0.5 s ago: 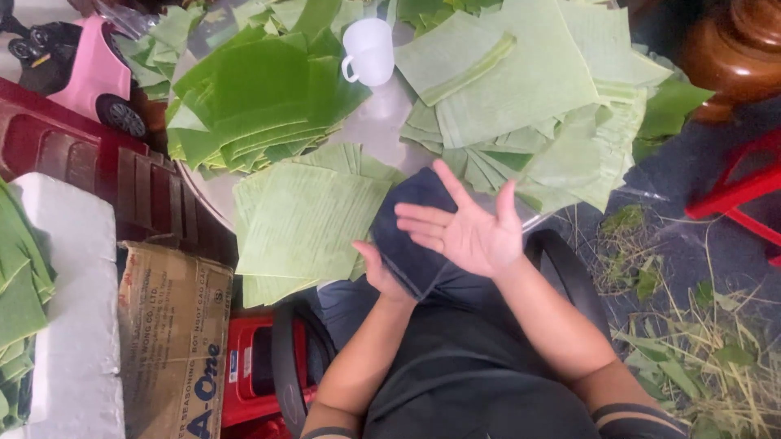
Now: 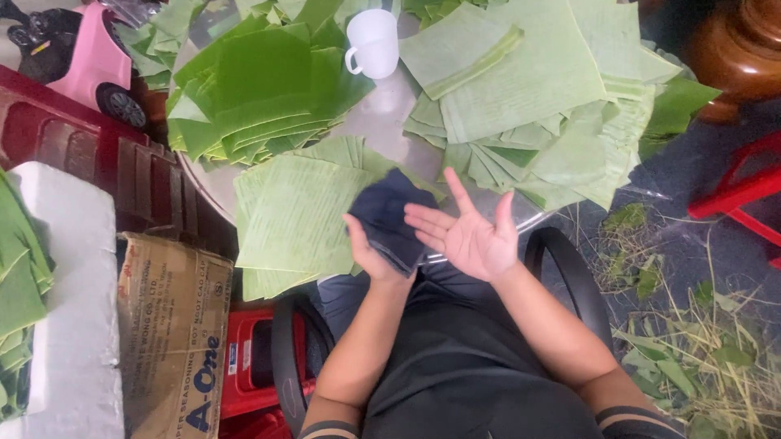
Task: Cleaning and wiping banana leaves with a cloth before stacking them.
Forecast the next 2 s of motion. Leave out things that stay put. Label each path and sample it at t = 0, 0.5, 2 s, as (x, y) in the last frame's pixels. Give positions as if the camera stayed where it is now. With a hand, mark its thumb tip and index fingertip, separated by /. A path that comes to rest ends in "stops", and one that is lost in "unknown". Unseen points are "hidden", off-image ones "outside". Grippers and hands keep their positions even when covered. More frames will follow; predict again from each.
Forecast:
dark blue cloth: (392, 219) (471, 207) (432, 222)
left hand: (338, 213)/(379, 185) (443, 180)/(469, 167) (402, 197)/(428, 174)
right hand: (521, 197)/(450, 170) (457, 288)/(441, 187) (567, 299)/(563, 262)

